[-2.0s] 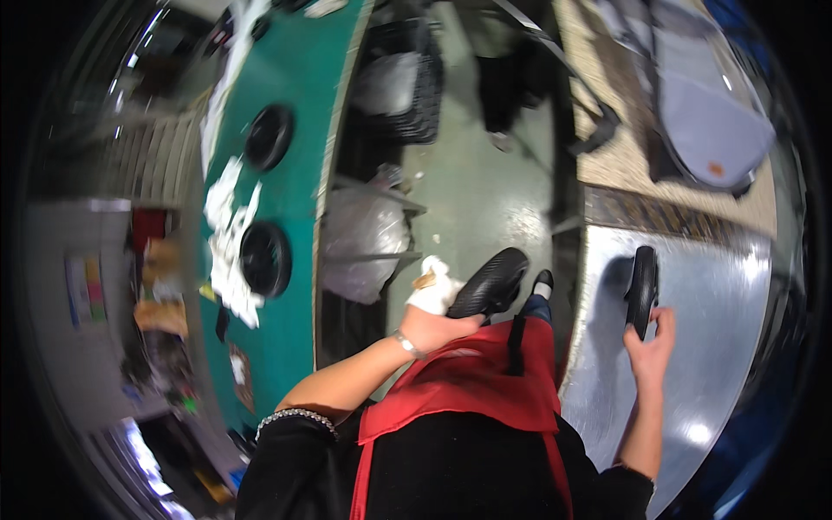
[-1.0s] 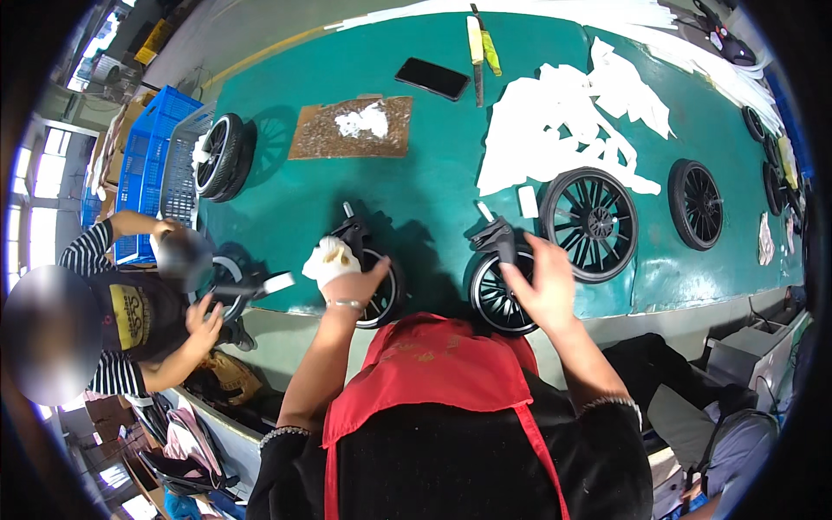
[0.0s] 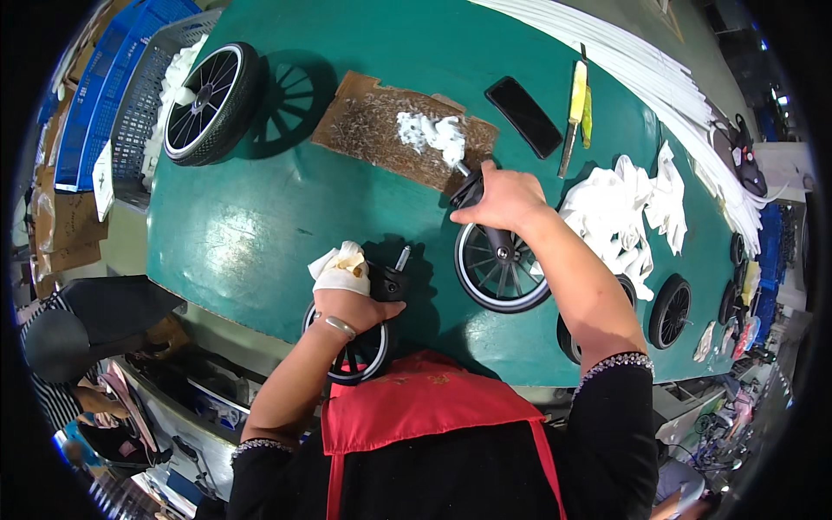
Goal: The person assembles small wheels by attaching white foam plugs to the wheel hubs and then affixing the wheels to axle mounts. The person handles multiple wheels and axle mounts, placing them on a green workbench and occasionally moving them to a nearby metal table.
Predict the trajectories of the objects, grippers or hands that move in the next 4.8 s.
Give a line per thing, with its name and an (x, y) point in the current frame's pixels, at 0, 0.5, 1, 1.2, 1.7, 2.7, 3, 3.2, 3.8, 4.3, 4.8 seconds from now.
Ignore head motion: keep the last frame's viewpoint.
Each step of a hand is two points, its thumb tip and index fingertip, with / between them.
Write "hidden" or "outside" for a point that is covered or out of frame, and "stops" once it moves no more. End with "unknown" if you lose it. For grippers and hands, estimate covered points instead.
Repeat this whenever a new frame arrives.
small caster wheel with black fork: (358, 325) (302, 189) (308, 213) (326, 240) (372, 308) (424, 358) (472, 377) (466, 383) (563, 385) (579, 348) (688, 292)
small caster wheel with black fork: (499, 255) (497, 280) (504, 317) (493, 319) (596, 402) (658, 381) (660, 366) (665, 364) (620, 413) (573, 441) (568, 432)
left hand: (395, 302)/(360, 260) (356, 178)/(347, 141) (369, 195)/(353, 131) (376, 214)/(350, 155) (390, 303)/(393, 239) (426, 356)/(421, 293) (471, 378)/(480, 341) (473, 385)/(468, 337) (580, 385)/(588, 334) (594, 344)/(612, 310) (680, 312)/(702, 301)
right hand: (461, 220)/(492, 184) (465, 240)/(504, 212) (484, 284)/(510, 231) (472, 288)/(503, 225) (587, 370)/(632, 348) (667, 352)/(685, 350) (668, 337)/(684, 338) (667, 338)/(687, 328) (610, 393)/(645, 367) (571, 424)/(599, 412) (567, 419)/(589, 408)

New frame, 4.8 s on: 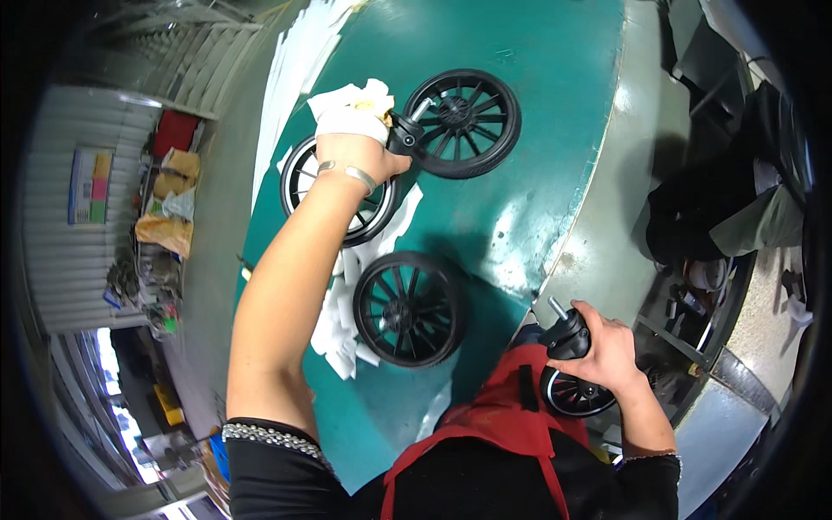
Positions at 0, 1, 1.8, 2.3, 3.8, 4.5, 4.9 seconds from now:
small caster wheel with black fork: (348, 182) (310, 354) (370, 513) (375, 505) (390, 502) (394, 518) (393, 496)
small caster wheel with black fork: (576, 370) (504, 380) (376, 428) stops
white foam sleeve: hidden hidden hidden (357, 383) (344, 435) (353, 501) (355, 447)
left hand: (402, 161)/(380, 111) (324, 330)/(271, 290) (346, 517)/(354, 480) (368, 502)/(370, 457) (383, 500)/(382, 445) outside/(395, 479) (391, 479)/(363, 465)
right hand: (556, 365)/(578, 305) (488, 388)/(464, 329) (390, 342)/(376, 333) (358, 385)/(347, 376) (362, 433)/(339, 426) (378, 494)/(359, 493) (343, 362)/(332, 339)

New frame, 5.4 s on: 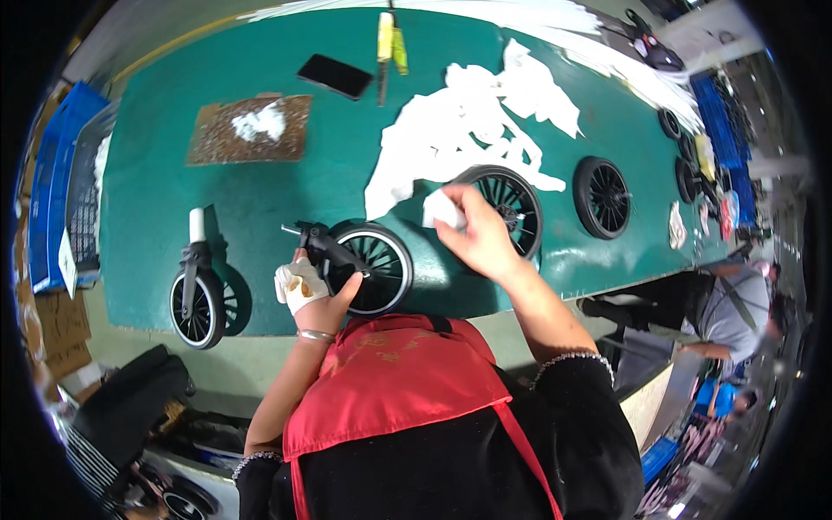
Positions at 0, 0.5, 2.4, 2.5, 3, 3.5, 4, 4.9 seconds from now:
small caster wheel with black fork: (361, 266) (332, 279) (352, 355) (364, 343) (426, 320) (445, 339) (436, 347) (236, 394)
large black spoked wheel: (498, 214) (498, 214) (486, 227) (490, 224) (357, 228) stops
large black spoked wheel: (602, 198) (602, 198) (602, 198) (602, 198) (605, 199) (566, 221) (491, 250) (467, 252)
white foam sleeve: (445, 209) (538, 237) (511, 222) (515, 221) (355, 227) stops
left hand: (358, 278)/(306, 252) (326, 273)/(310, 224) (340, 349)/(371, 271) (342, 346)/(372, 270) (383, 319)/(403, 271) (401, 335)/(412, 283) (402, 344)/(423, 287) (228, 386)/(251, 332)
right hand: (440, 225)/(448, 193) (534, 248)/(541, 227) (476, 185)/(474, 166) (488, 183)/(489, 166) (581, 209)/(596, 206) (554, 269)/(562, 253) (511, 303)/(506, 294) (384, 142)/(382, 114)

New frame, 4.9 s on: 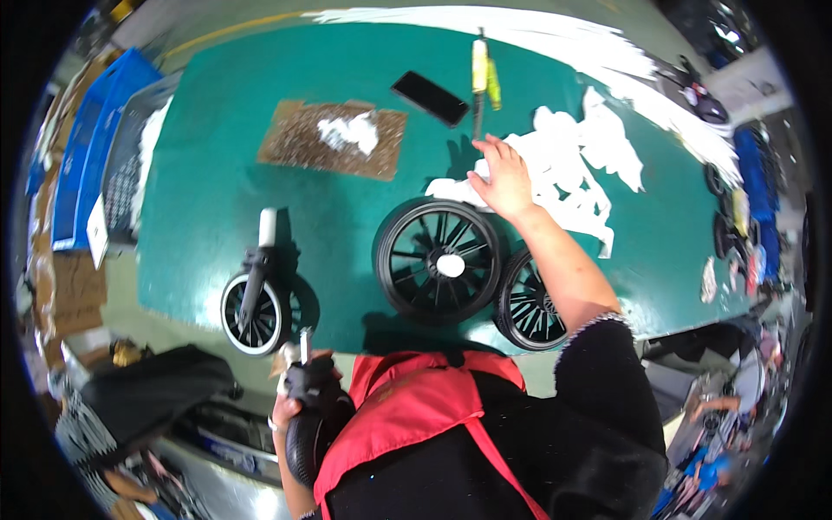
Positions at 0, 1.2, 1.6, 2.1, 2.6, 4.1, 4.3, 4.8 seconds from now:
small caster wheel with black fork: (312, 419) (450, 397) (423, 431) (405, 456) (413, 471) (233, 352) (195, 348) (172, 241)
large black spoked wheel: (536, 302) (536, 302) (536, 302) (536, 302) (536, 302) (495, 351) (496, 355) (367, 312)
white foam sleeve: hidden (588, 298) (553, 310) hidden hidden (518, 358) (530, 375) (454, 358)
white foam sleeve: hidden (615, 313) (590, 315) (546, 316) (515, 392) (242, 229) (174, 240) (149, 213)
left hand: (297, 407)/(320, 351) (437, 384)/(437, 326) (421, 412)/(435, 346) (428, 439)/(441, 364) (439, 453)/(459, 386) (206, 266)/(249, 266) (163, 276)/(186, 281) (179, 241)/(163, 236)
right hand: (477, 178)/(480, 151) (600, 314)/(600, 298) (571, 309)/(564, 300) (535, 330)/(547, 296) (511, 396)/(498, 382) (493, 392)/(493, 383) (493, 399)/(496, 381) (399, 373)/(397, 331)

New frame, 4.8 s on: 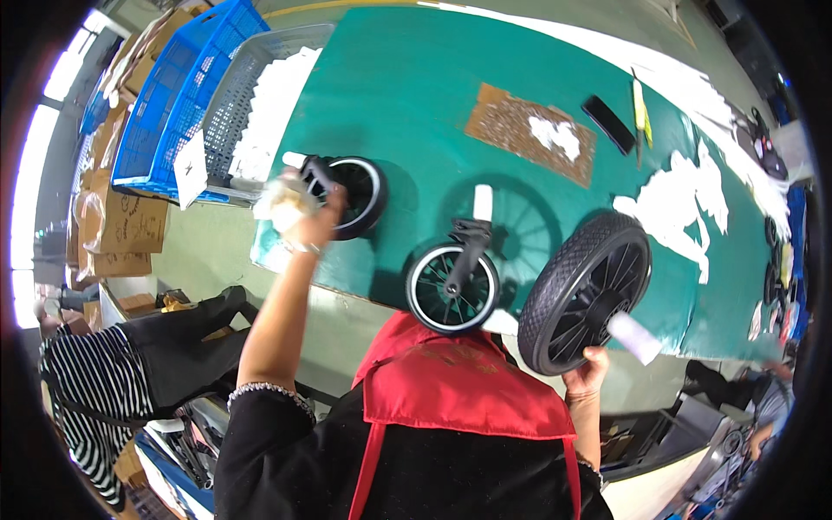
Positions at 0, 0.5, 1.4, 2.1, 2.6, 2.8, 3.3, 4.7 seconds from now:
small caster wheel with black fork: (455, 279) (428, 251) (377, 243) stops
small caster wheel with black fork: (342, 195) (346, 165) stops
large black spoked wheel: (616, 263) (616, 263) (612, 262) (600, 272) (577, 263) (576, 256) (506, 143) (387, 50)
large black spoked wheel: (585, 294) (549, 267) (703, 308) (678, 310) (660, 303) (643, 300) (510, 154) (389, 18)
white foam sleeve: (482, 203) (498, 224) (460, 241) stops
white foam sleeve: (634, 263) (634, 263) (627, 263) (616, 259) (608, 257) (608, 257) (496, 107) hidden
white foam sleeve: (633, 337) (608, 304) (660, 288) hidden hidden hidden hidden hidden
long white cloth: (660, 214) (660, 214) (660, 214) (660, 214) (660, 214) (660, 214) (660, 214) (635, 219)
left hand: (347, 197)/(314, 189) (407, 281)/(424, 241) (563, 255)/(548, 229) (562, 267)/(553, 265) (535, 270)/(533, 274) (533, 259)/(538, 264) (436, 176)/(448, 175) (625, 232)/(622, 211)
right hand: (588, 350)/(581, 316) (562, 333)/(557, 301) (666, 348)/(676, 343) (630, 356)/(646, 346) (612, 352)/(621, 343) (608, 343)/(608, 337) (635, 313)/(651, 298) (656, 282)/(660, 273)

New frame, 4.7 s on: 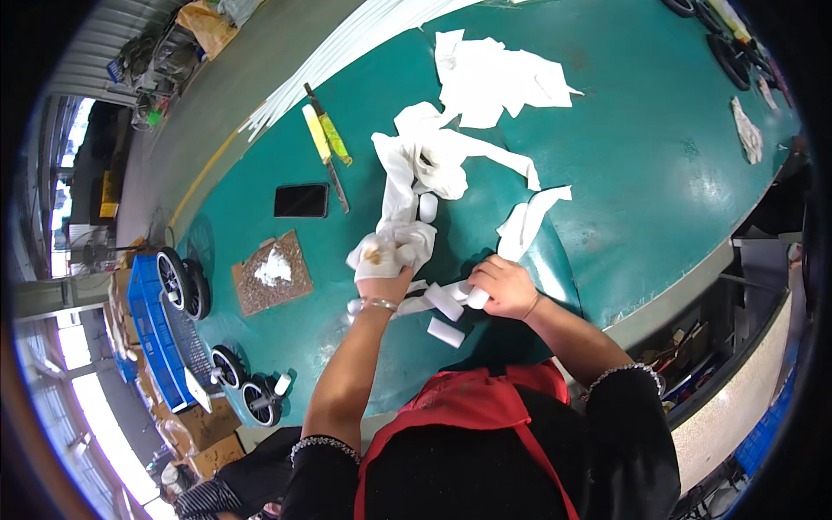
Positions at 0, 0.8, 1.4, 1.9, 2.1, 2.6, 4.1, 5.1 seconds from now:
long white cloth: (400, 250) (179, 400) (284, 384) (326, 360) (330, 363) stops
white foam sleeve: (478, 296) (521, 225) (479, 224) (479, 224) (479, 224) (479, 224) hidden hidden
white foam sleeve: (428, 208) (428, 208) (435, 251) hidden hidden hidden hidden hidden
white foam sleeve: (443, 302) (443, 302) (443, 302) (451, 310) (526, 230) (544, 200) hidden hidden
white foam sleeve: (446, 333) (446, 333) (446, 333) (435, 317) (456, 293) (507, 229) hidden hidden
white foam sleeve: hidden (381, 352) (381, 352) (381, 352) (381, 352) (432, 320) hidden hidden
right hand: (479, 291)/(472, 282) (512, 230)/(515, 213) (440, 265)/(422, 259) (447, 342)/(439, 341) (479, 271)/(467, 267) (524, 284)/(518, 270) (577, 330)/(575, 332) (602, 343)/(605, 336)

